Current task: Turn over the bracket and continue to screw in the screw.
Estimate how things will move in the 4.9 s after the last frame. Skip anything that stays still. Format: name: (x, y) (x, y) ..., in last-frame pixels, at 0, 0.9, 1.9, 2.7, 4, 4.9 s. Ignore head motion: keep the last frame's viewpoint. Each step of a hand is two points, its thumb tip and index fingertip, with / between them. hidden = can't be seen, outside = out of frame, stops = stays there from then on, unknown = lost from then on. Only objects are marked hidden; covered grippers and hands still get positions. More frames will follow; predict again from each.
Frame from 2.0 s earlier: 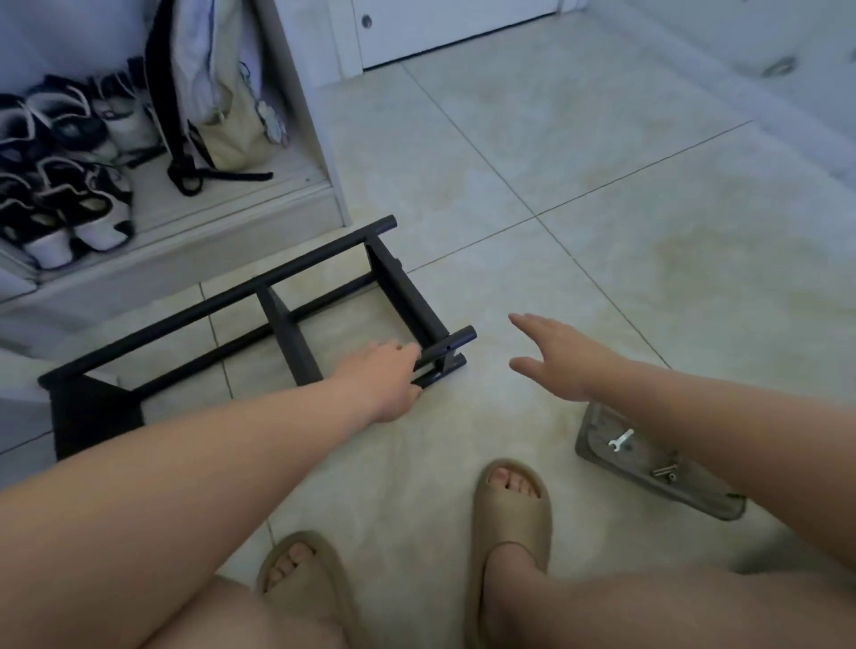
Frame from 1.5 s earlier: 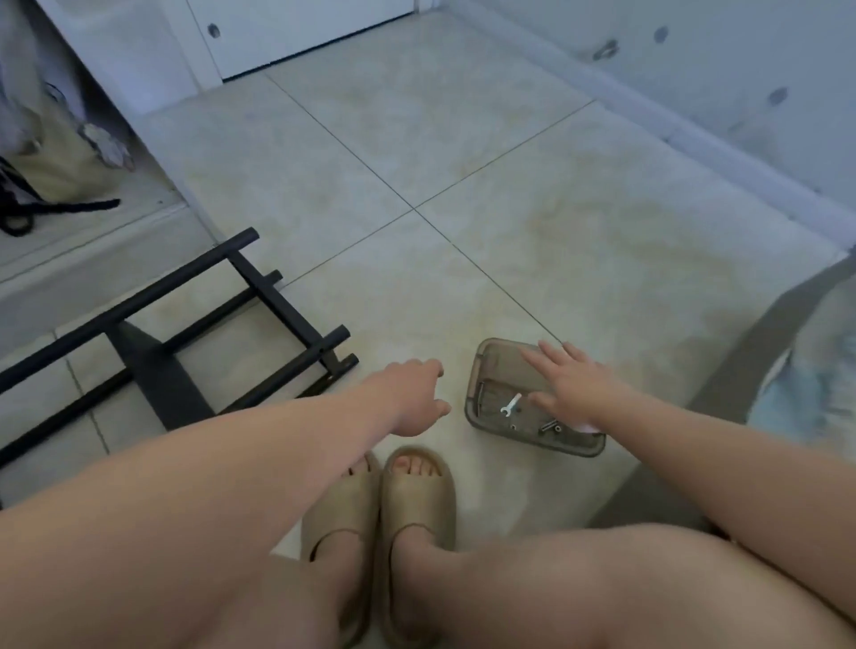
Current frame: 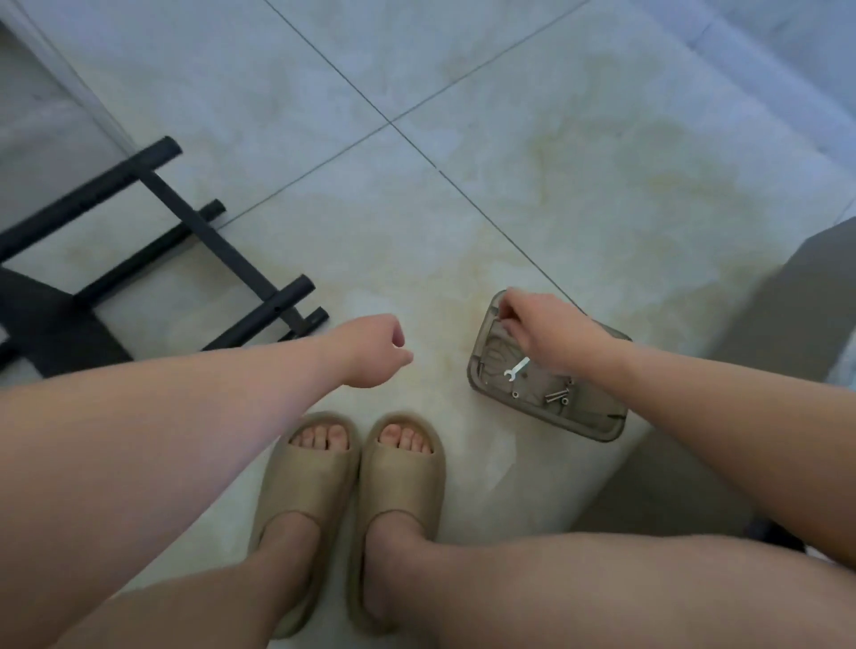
black metal shelf rack: (94, 288) (23, 329) (63, 312) stops
silver screw: hidden (259, 303) (278, 318) (277, 323) hidden (283, 323)
left hand: (410, 347)/(398, 340) (227, 269)/(246, 298) (271, 288)/(279, 317) (268, 290)/(281, 320) stops
right hand: (507, 318)/(506, 318) (280, 305)/(265, 307) (292, 327)/(287, 323) (290, 329)/(288, 330) (279, 328)/(299, 313) (274, 326)/(298, 298)

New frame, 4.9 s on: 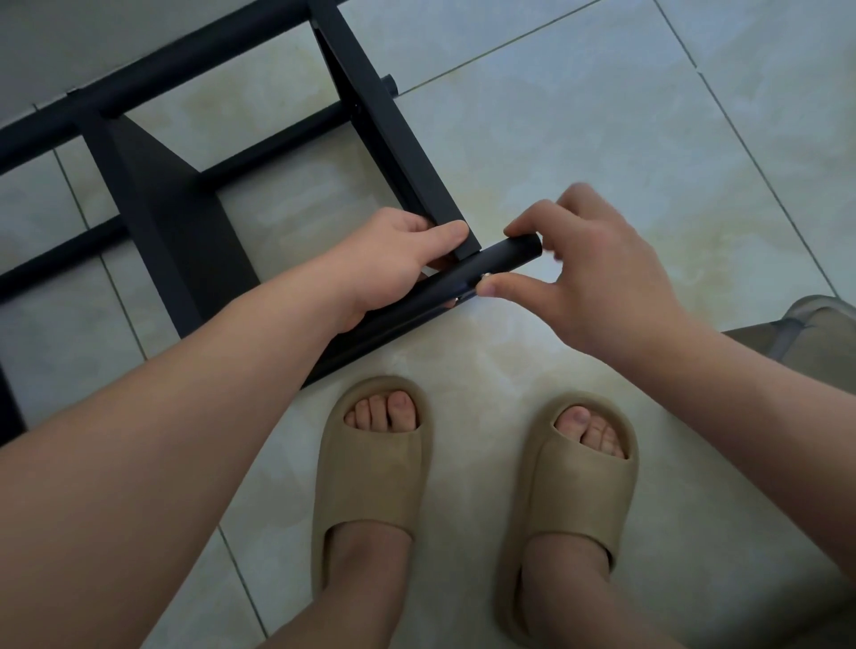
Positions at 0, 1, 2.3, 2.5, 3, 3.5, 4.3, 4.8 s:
black metal shelf rack: (203, 207) (212, 214) (210, 213) (208, 212) (208, 226) (153, 259) (484, 233) (484, 233)
silver screw: (486, 277) (482, 284) (480, 280) (481, 281) (481, 319) (472, 319) (458, 320) (458, 320)
left hand: (464, 227)/(463, 266) (478, 221)/(456, 273) (467, 228)/(450, 265) (464, 229)/(452, 266) (468, 273)/(466, 297) (525, 264)/(493, 208) (751, 405)/(738, 395) (753, 405)/(747, 402)
right hand: (478, 281)/(510, 241) (479, 293)/(487, 251) (476, 291)/(497, 256) (474, 292)/(505, 258) (484, 323)/(506, 297) (620, 362)/(634, 259) (758, 436)/(735, 401) (708, 419)/(704, 411)

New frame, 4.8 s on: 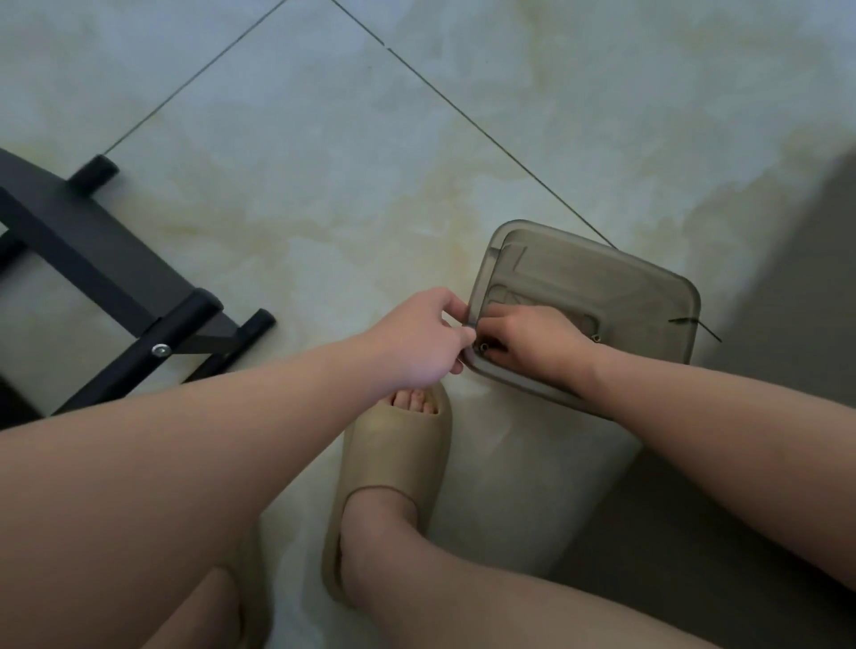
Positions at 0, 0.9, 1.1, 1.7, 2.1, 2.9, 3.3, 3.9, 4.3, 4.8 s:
black metal shelf rack: (94, 281) (94, 281) (94, 281) outside outside outside outside outside stops
silver screw: (160, 351) (160, 351) (160, 351) (183, 345) (239, 408) (229, 404) stops
small silver nut: (483, 347) (138, 242) (87, 303) hidden hidden hidden hidden hidden hidden hidden
left hand: (467, 328)/(468, 326) (175, 207)/(244, 266) (81, 232)/(131, 271) (88, 273)/(132, 302) (152, 322)/(190, 354) (171, 377)/(197, 341) (154, 354)/(170, 346) (192, 372)/(182, 367) (208, 381)/(208, 374) (209, 388)/(221, 381)
right hand: (482, 348)/(482, 342) (166, 248)/(175, 229) (52, 269)/(49, 248) (152, 363)/(194, 336) (199, 438)/(215, 323) (200, 423)/(112, 283) stops

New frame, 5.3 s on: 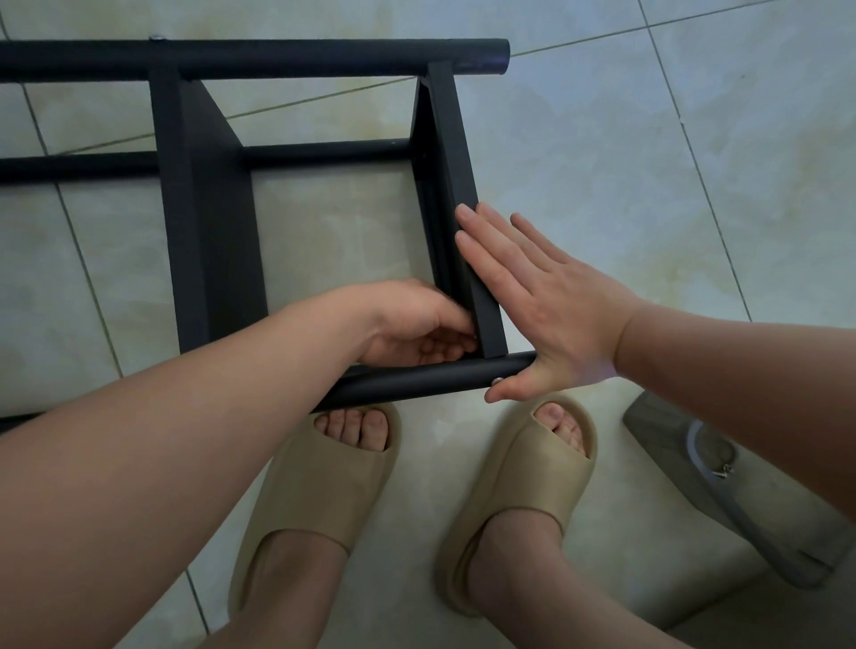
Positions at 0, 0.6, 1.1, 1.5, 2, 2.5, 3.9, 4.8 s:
left hand: (480, 336)/(487, 339) (477, 348)/(492, 352) (471, 349)/(483, 353) stops

